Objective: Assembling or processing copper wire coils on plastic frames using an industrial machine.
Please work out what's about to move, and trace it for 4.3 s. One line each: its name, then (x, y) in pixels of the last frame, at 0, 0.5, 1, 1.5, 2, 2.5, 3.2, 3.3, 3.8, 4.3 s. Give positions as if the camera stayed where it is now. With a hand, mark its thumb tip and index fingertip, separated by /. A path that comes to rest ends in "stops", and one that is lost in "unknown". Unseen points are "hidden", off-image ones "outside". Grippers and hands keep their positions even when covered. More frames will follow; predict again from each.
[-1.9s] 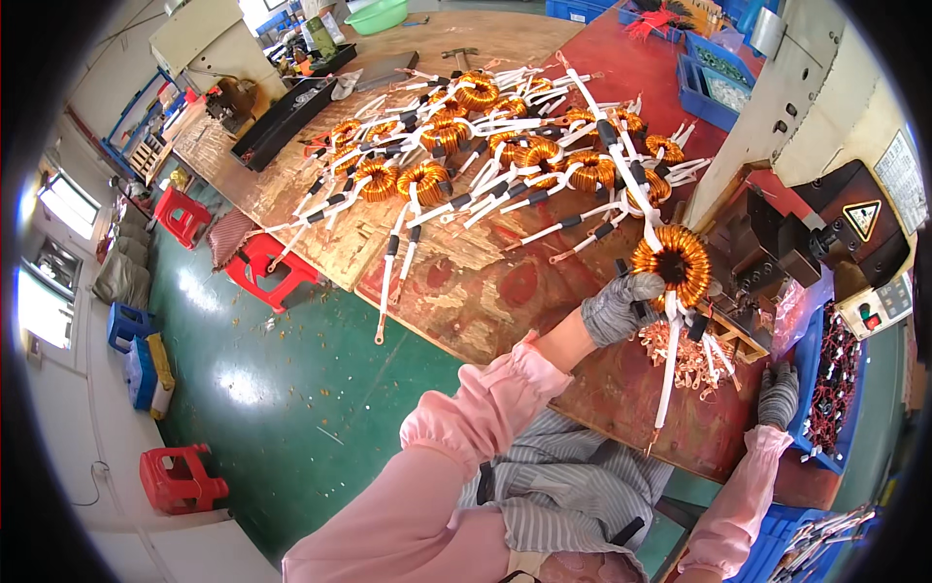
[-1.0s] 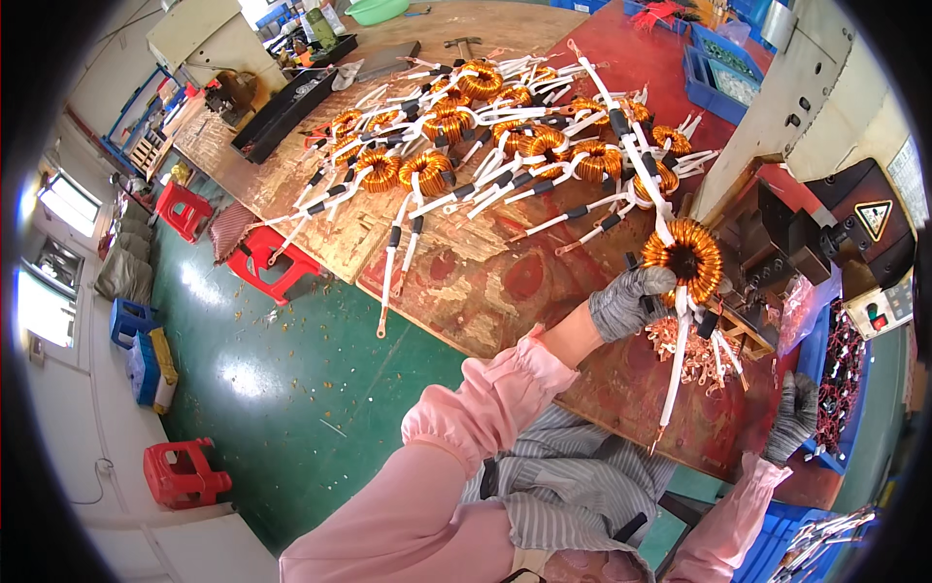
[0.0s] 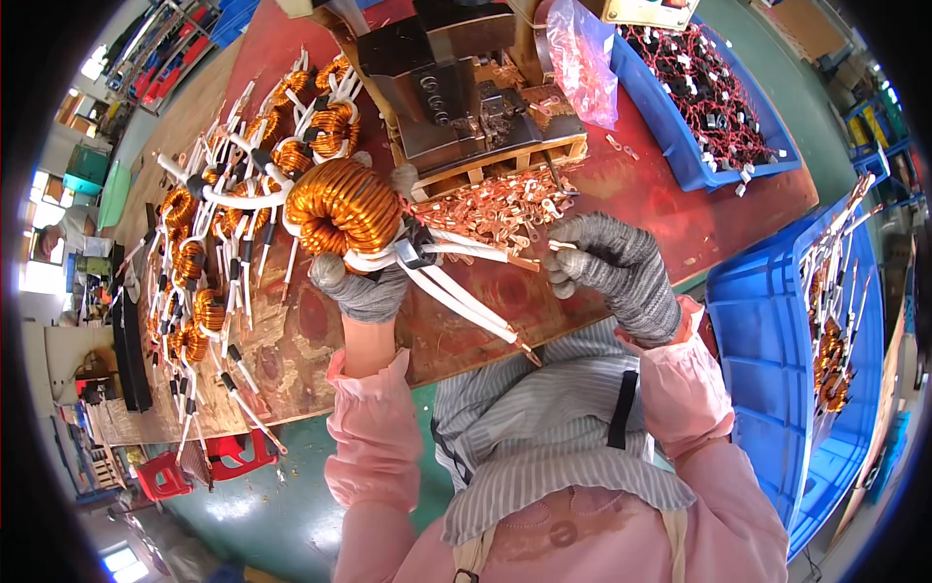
copper toroidal coil with white leads: (344, 208) (331, 210) (331, 227) (327, 231) (322, 222) (341, 225) (454, 185) (451, 182) (454, 177) (436, 186)
copper ring terminal: (561, 246) (580, 216) (514, 240) (519, 223) (634, 132) stops
left hand: (305, 266)/(356, 170) (315, 273)/(347, 185) (311, 295)/(323, 203) (312, 269)/(326, 192) (305, 261)/(316, 187) (317, 283)/(339, 184) (459, 226)/(446, 203) (455, 225)/(449, 204) (457, 213)/(452, 200) (438, 221)/(447, 211)
right hand: (567, 260)/(555, 240) (590, 227)/(589, 203) (528, 231)/(522, 217) (523, 220)/(513, 215) (612, 169)/(620, 155) (622, 203)/(604, 187) (567, 266)/(568, 263) (556, 264)/(554, 268) (569, 250)/(570, 255) (590, 241)/(587, 244)

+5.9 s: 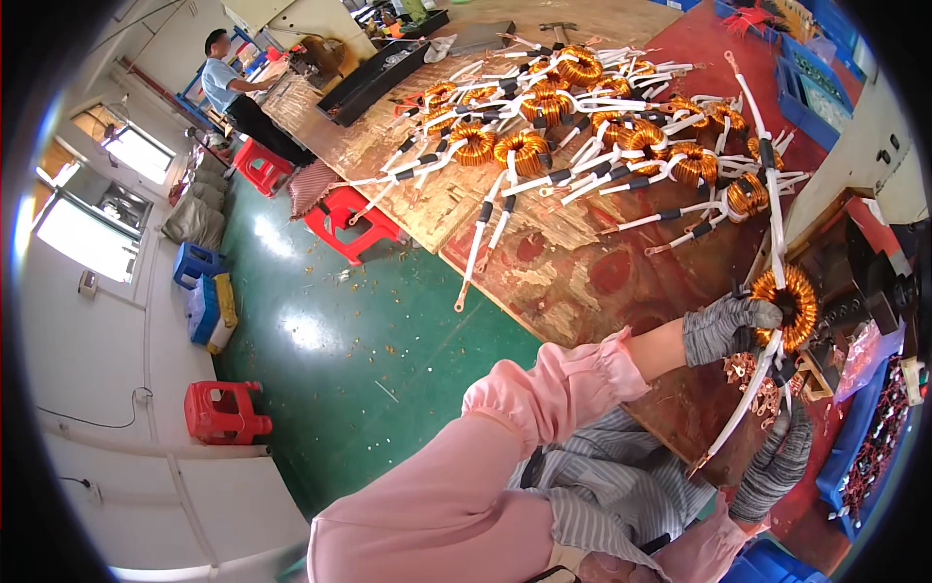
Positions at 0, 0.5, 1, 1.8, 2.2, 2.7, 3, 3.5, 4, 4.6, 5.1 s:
copper toroidal coil with white leads: (783, 306) (789, 309) (795, 320) (747, 243) (737, 228) (742, 231) (745, 233) stops
copper ring terminal: hidden hidden hidden hidden hidden (776, 415) (784, 435) (776, 413) (781, 402) (783, 472) (763, 464)
left hand: (772, 313)/(779, 312) (771, 336)/(790, 327) (769, 343)/(779, 341) (721, 252)/(749, 235) (711, 226)/(748, 224) (705, 221)/(746, 231) (714, 230)/(746, 232) (725, 247)/(739, 226) (726, 243)/(746, 229) (732, 246)/(754, 234) (722, 233)/(750, 228)
right hand: (783, 420)/(794, 404) (787, 427)/(793, 412) (799, 436)/(804, 425) (762, 421)/(778, 414) (779, 416)/(788, 414) (773, 427)/(783, 417) (780, 447)/(789, 431) (772, 424)/(777, 414) (772, 427)/(776, 419) (773, 493)/(773, 485) (765, 476)/(765, 465)

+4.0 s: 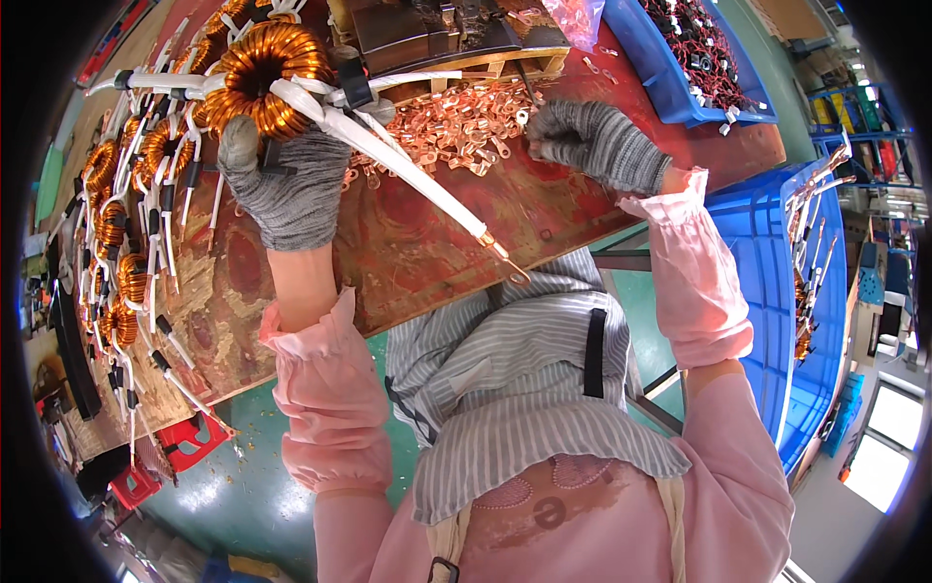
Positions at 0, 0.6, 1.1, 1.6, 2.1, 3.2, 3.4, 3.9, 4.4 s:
copper toroidal coil with white leads: (269, 79) (269, 75) (268, 76) (229, 117) (223, 97) (307, 76) (305, 80) (290, 69) (288, 79)
copper ring terminal: (524, 120) (617, 164) (585, 182) (523, 209) hidden (515, 111) (514, 113) (510, 84) (505, 68)
left hand: (228, 136)/(274, 72) (236, 127)/(279, 67) (221, 133)/(272, 69) (176, 200)/(251, 90) (180, 159)/(227, 88) (277, 128)/(315, 68) (278, 129)/(311, 73) (242, 117)/(304, 54) (274, 129)/(309, 75)
right hand: (545, 148)/(540, 136) (632, 192)/(623, 184) (601, 189)/(589, 180) (539, 213)/(529, 201) (635, 233)/(626, 212) (551, 127)/(534, 107) (550, 129)/(530, 108) (540, 95)/(515, 76) (534, 73)/(517, 55)

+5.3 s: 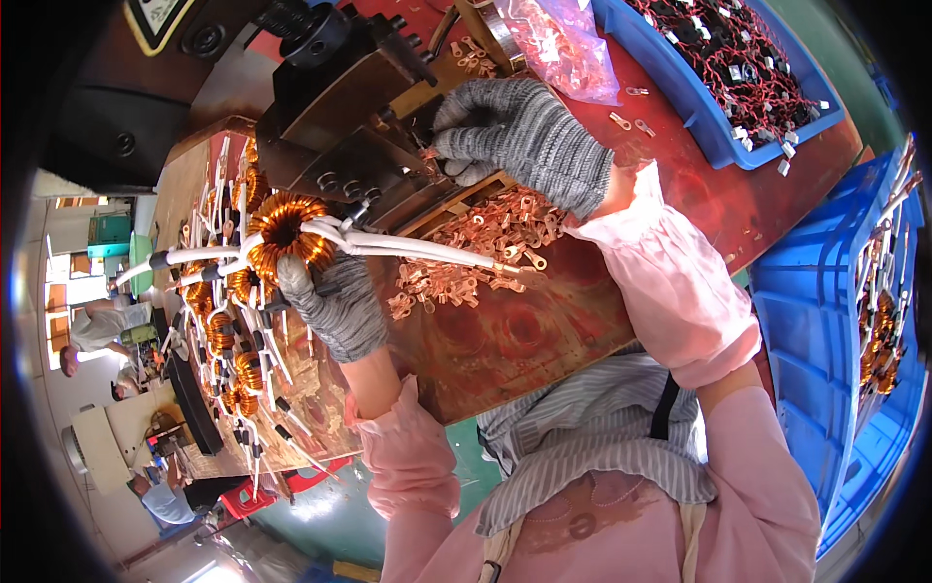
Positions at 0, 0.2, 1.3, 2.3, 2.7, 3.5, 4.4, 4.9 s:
copper toroidal coil with white leads: (290, 235) (286, 235) hidden (308, 242) (352, 220) (336, 210) (328, 224) (309, 233)
copper ring terminal: (428, 152) (429, 149) (431, 145) (491, 250) (543, 284) (469, 235) (480, 227) (460, 185)
copper ring terminal: hidden hidden hidden hidden hidden hidden (452, 183) (443, 153)
right hand: (443, 140)/(439, 131) (445, 136)/(440, 131) (450, 132)/(446, 125) (465, 209)/(449, 199) (460, 240)/(453, 219) (553, 248)/(546, 235) (479, 172)/(469, 155) (458, 143)/(451, 133)

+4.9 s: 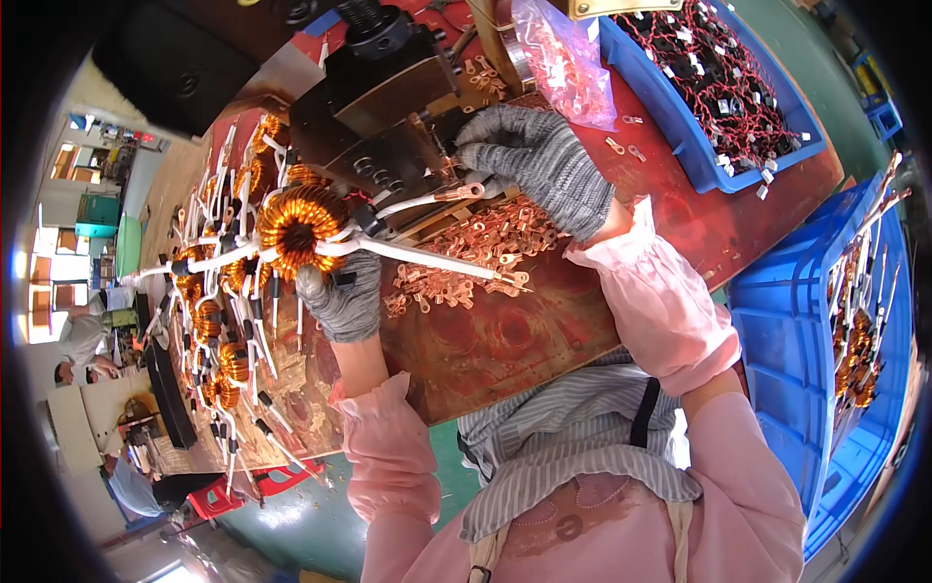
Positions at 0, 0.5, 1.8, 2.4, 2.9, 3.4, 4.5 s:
copper toroidal coil with white leads: (303, 232) (285, 239) (226, 277) (438, 188) hidden (844, 486) hidden
copper toroidal coil with white leads: (306, 177) (306, 177) (306, 177) (306, 177) (306, 177) (306, 177) (284, 296)
copper ring terminal: (463, 192) (440, 192) hidden hidden hidden hidden hidden
left hand: (300, 277)/(315, 214) (286, 284)/(306, 212) (361, 316)/(367, 265) (695, 508)/(721, 385) (700, 450)/(725, 347) (465, 332)/(438, 288) (328, 376)/(313, 367)
right hand: (470, 151)/(463, 142) (462, 145)/(457, 139) (422, 389)/(373, 360) (748, 412)/(820, 372) (875, 409)/(891, 400) unknown

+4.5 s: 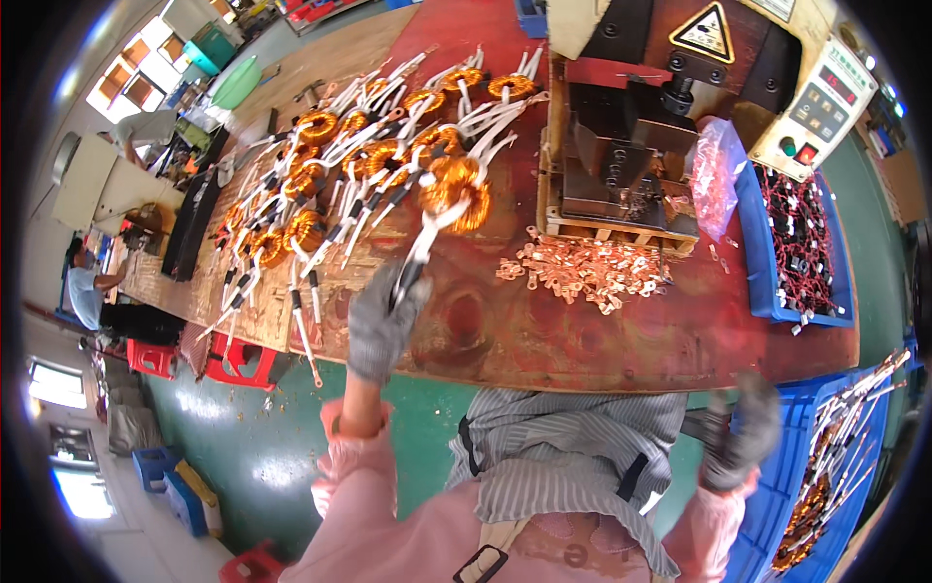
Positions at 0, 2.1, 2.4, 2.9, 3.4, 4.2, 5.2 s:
copper toroidal coil with white leads: (454, 194) (524, 328) (548, 342) (522, 309) (552, 334) (507, 207) (518, 201)
left hand: (429, 281)/(416, 267) (470, 354)/(523, 324) (471, 354)/(516, 323) (478, 349)/(523, 309) (473, 380)/(522, 319) (472, 245)/(516, 205) (511, 239)/(529, 204)
right hand: (725, 405)/(739, 384) (648, 392)/(641, 363) (622, 409)/(626, 385) (660, 405)/(671, 378) (627, 411)/(621, 379) (788, 254)/(794, 239) (782, 304)/(789, 279)

